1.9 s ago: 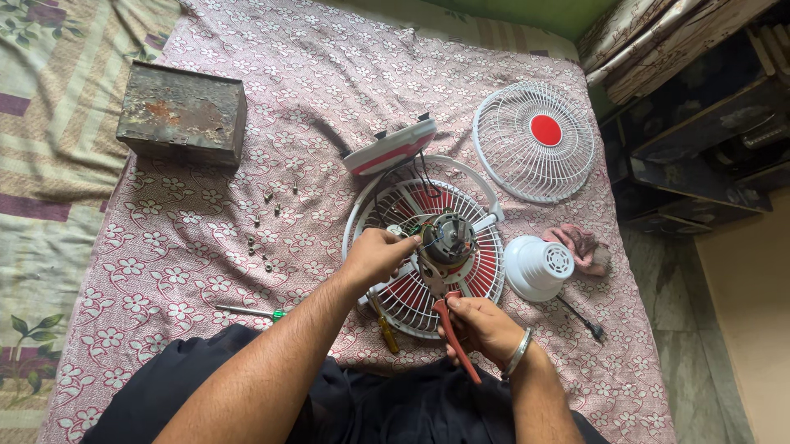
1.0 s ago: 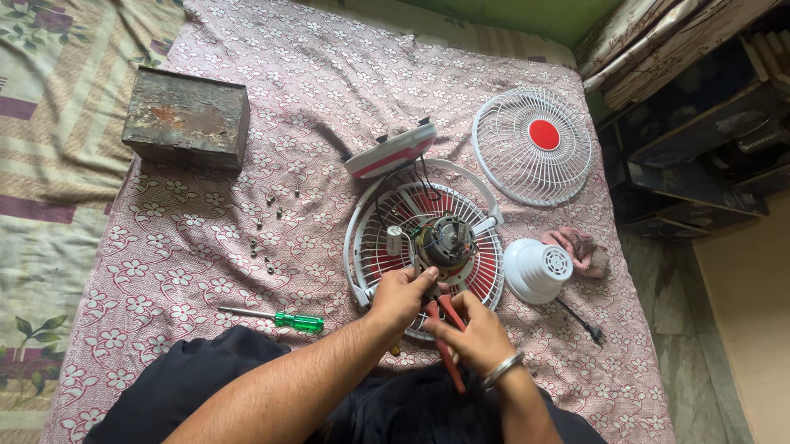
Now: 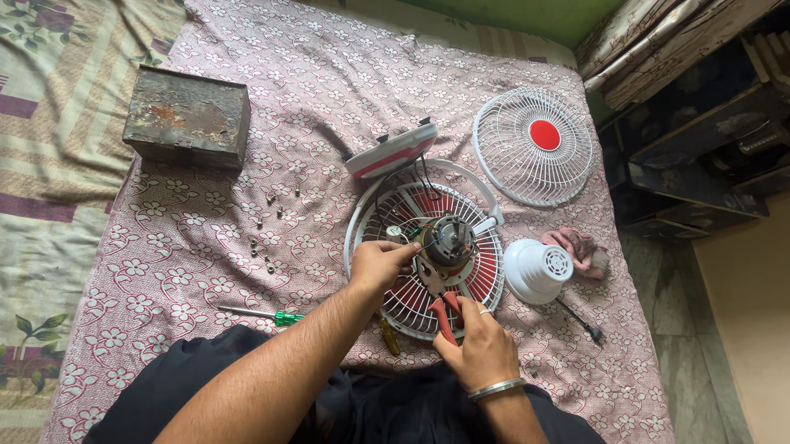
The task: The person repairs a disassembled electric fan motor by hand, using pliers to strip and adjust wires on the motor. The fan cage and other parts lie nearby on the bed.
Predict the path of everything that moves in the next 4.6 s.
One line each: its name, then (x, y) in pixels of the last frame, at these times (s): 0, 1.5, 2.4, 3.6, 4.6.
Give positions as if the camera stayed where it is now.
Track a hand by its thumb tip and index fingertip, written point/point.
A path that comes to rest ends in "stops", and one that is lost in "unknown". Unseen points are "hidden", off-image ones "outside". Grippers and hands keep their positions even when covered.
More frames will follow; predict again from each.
right hand: (437, 332)/(454, 297) (448, 327)/(451, 302) (441, 339)/(458, 297) (458, 333)/(465, 294) (459, 333)/(461, 293)

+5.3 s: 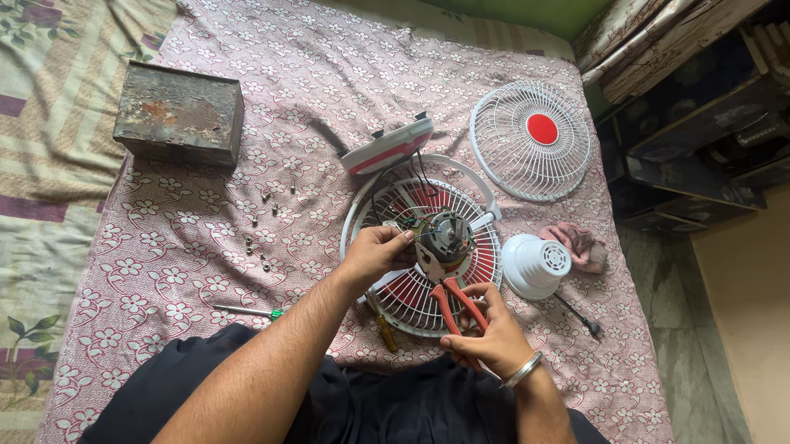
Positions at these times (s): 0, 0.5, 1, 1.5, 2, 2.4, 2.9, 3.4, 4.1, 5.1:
right hand: (444, 341)/(462, 292) (476, 310)/(455, 293) (456, 318)/(458, 308) (465, 309)/(459, 308) (465, 308)/(457, 306) (467, 304)/(455, 301) (467, 305)/(453, 303) (454, 319)/(455, 306) (455, 344)/(452, 307) (455, 337)/(468, 287)

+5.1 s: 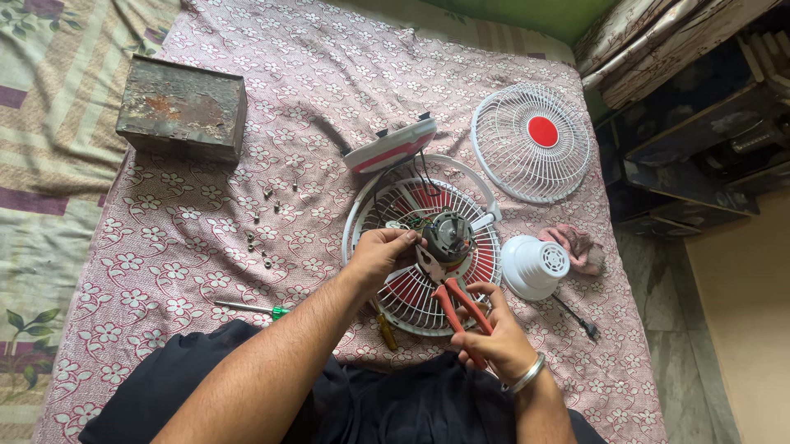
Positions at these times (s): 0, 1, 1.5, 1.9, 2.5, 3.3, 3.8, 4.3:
right hand: (456, 337)/(469, 289) (461, 323)/(470, 295) (464, 325)/(473, 290) (473, 302)/(454, 297) (453, 330)/(460, 295) (443, 333)/(443, 302) (444, 329)/(458, 285) (462, 322)/(451, 294)

